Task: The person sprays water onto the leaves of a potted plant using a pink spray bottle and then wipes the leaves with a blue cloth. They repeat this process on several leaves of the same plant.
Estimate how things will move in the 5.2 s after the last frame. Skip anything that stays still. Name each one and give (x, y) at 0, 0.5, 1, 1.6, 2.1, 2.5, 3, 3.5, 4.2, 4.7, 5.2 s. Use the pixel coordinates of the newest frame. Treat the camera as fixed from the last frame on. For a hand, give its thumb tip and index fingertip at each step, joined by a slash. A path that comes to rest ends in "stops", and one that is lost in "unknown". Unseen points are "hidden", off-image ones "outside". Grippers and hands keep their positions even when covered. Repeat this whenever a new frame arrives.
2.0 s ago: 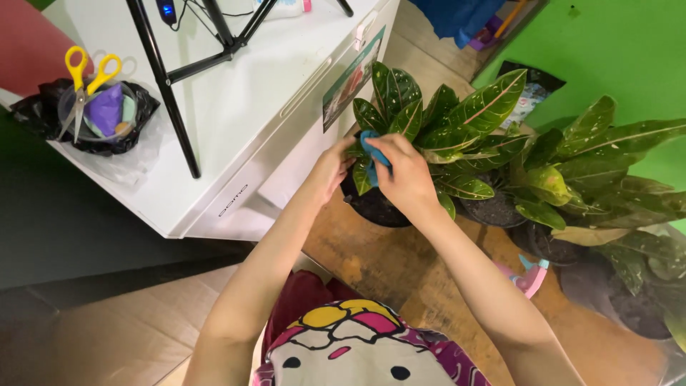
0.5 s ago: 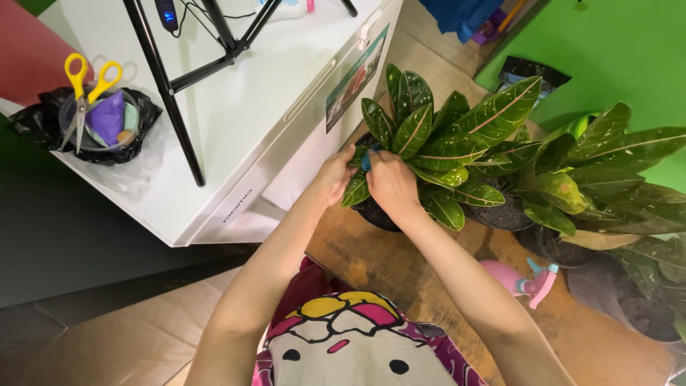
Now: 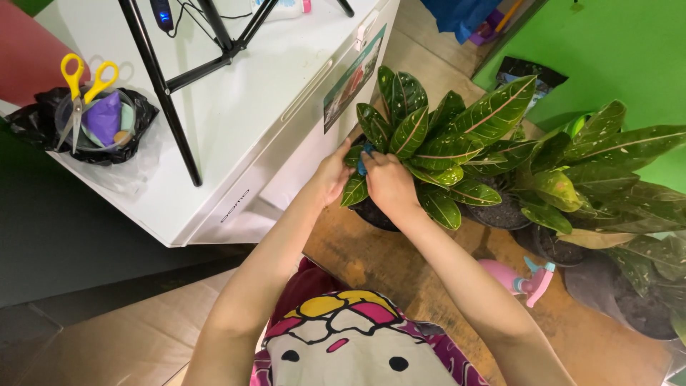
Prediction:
blue cloth: (363, 161) (350, 160) (361, 162) (352, 157) (356, 157) (350, 164) (370, 161) (349, 166) (366, 158) (353, 165) (407, 154)
left hand: (347, 137)/(347, 145) (325, 121)/(363, 137) (326, 124)/(367, 142) (321, 129)/(365, 141) (321, 132)/(362, 144) (316, 125)/(362, 140) (314, 120)/(359, 140) (320, 129)/(367, 144) (315, 120)/(362, 141) (318, 125)/(364, 143) (353, 107)/(359, 99)
right hand: (369, 174)/(363, 152) (362, 177)/(348, 159) (367, 177)/(359, 158) (364, 172)/(353, 149) (364, 169)/(356, 149) (365, 181)/(350, 161) (379, 173)/(371, 157) (357, 181)/(346, 157) (374, 170)/(369, 149) (361, 182)/(352, 156) (415, 159)/(405, 135)

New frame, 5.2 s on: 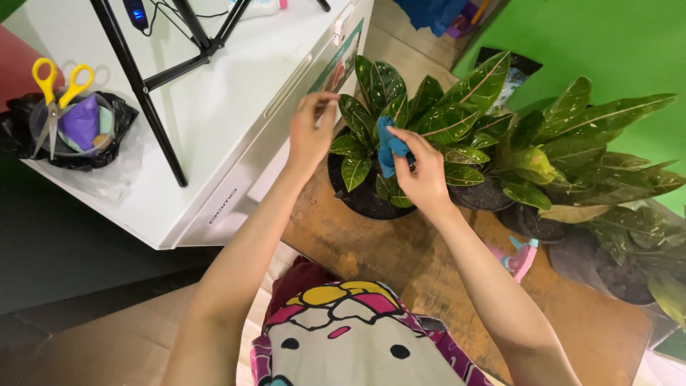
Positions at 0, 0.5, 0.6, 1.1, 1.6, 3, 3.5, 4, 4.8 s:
blue cloth: (389, 146) (378, 176) (377, 176) (366, 144) (372, 146) (368, 142) (354, 143) (365, 151) (371, 151)
left hand: (333, 102)/(339, 95) (369, 124)/(366, 117) (368, 124)/(364, 119) (359, 128)/(366, 130) (356, 122)/(360, 123) (358, 108)/(356, 126) (342, 98)/(353, 123) (363, 133)/(360, 126) (355, 132)/(366, 124)
right hand: (398, 151)/(386, 127) (382, 186)/(373, 167) (380, 186)/(371, 166) (373, 160)/(363, 135) (374, 162)/(373, 138) (373, 155)/(367, 130) (365, 160)/(351, 133) (376, 168)/(364, 144) (375, 169)/(372, 143)

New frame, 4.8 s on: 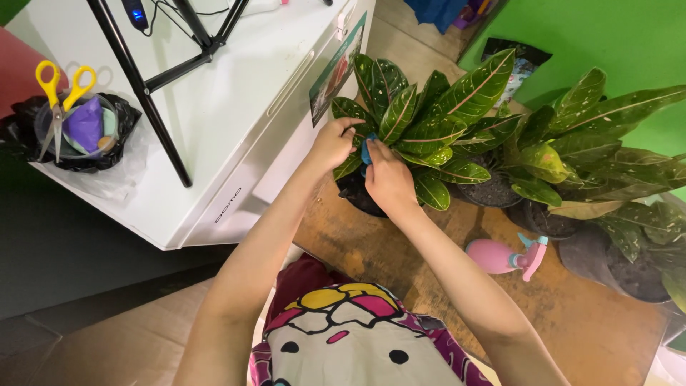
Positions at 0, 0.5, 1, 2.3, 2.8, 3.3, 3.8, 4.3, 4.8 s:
blue cloth: (368, 149) (369, 147) (359, 145) (392, 183) (359, 153) (354, 154) (359, 166) (367, 160) (387, 131)
left hand: (351, 130)/(362, 122) (350, 131)/(361, 123) (357, 118)/(362, 128) (333, 146)/(336, 144) (326, 123)/(356, 134) (327, 115)/(357, 133) (326, 108)/(323, 101) (408, 107)/(425, 88) (411, 109)/(404, 123)
right hand: (372, 167)/(368, 141) (373, 166)/(374, 140) (363, 161)/(359, 129) (398, 194)/(386, 176) (368, 168)/(359, 151) (363, 169)/(352, 149) (369, 174)/(355, 154) (367, 171)/(365, 153) (384, 148)/(387, 124)

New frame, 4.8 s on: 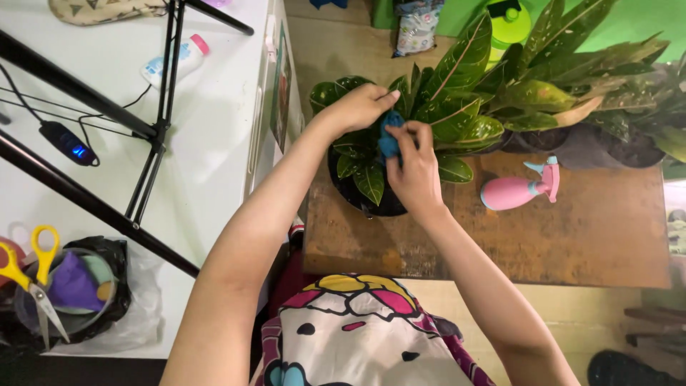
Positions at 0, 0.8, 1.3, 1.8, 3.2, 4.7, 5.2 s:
blue cloth: (390, 135) (373, 128) (379, 118) (375, 125) (375, 141) (378, 131) (376, 144)
left hand: (395, 98)/(389, 112) (381, 82)/(383, 94) (385, 88)/(392, 105) (388, 77)/(383, 116) (389, 83)/(389, 102) (397, 90)/(393, 103) (392, 88)/(390, 103)
right hand: (393, 153)/(387, 129) (385, 144)/(375, 125) (389, 131)/(380, 112) (386, 136)/(379, 114) (384, 146)/(377, 141) (386, 140)/(379, 133) (385, 149)/(378, 145)

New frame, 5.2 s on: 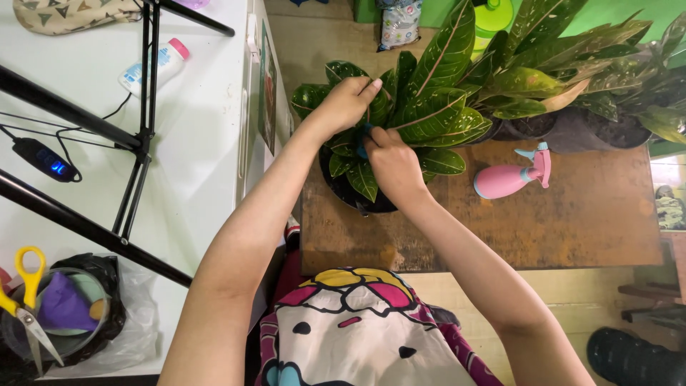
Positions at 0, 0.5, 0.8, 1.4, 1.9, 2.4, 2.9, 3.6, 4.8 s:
blue cloth: (364, 142) (384, 170) (489, 161) (423, 185) (395, 173) (378, 161) (374, 161) (401, 188) (415, 165)
left hand: (378, 85)/(376, 100) (385, 70)/(392, 56) (286, 21)/(294, 13) (330, 200)/(328, 196) (364, 143)/(371, 135) (366, 136)/(370, 137) (356, 142)/(367, 131) (373, 159)/(358, 146) (390, 151)/(398, 134)
right hand: (373, 146)/(366, 143) (393, 177)/(378, 153) (502, 162)/(491, 145) (420, 193)/(411, 173) (400, 182)/(393, 163) (383, 170)/(372, 154) (383, 171)/(373, 154) (410, 195)/(399, 183) (422, 167)/(410, 160)

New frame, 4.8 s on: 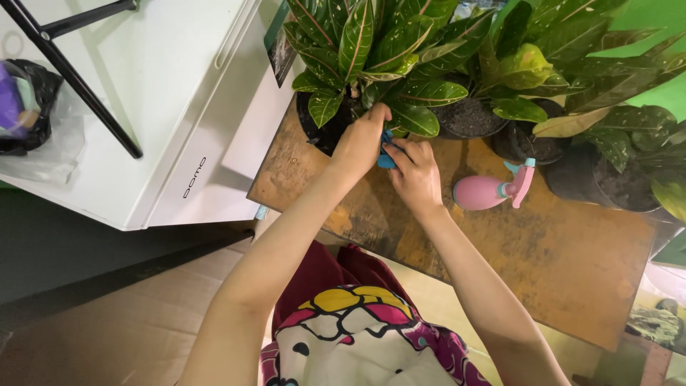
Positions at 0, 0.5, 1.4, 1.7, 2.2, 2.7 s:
blue cloth: (386, 152) (390, 146) (449, 208) (499, 216) hidden hidden
pink spray bottle: (491, 191) (491, 191) (491, 191) (491, 191) (535, 186) (531, 193)
left hand: (373, 131)/(386, 117) (377, 127)/(387, 122) (424, 187)/(417, 183) (466, 182)/(470, 179) (477, 186)/(494, 178) (433, 136)/(440, 144)
right hand: (394, 158)/(382, 145) (400, 152)/(390, 136) (446, 196)/(444, 209) (486, 210)/(512, 196) (496, 185)/(517, 168) (476, 173)/(487, 155)

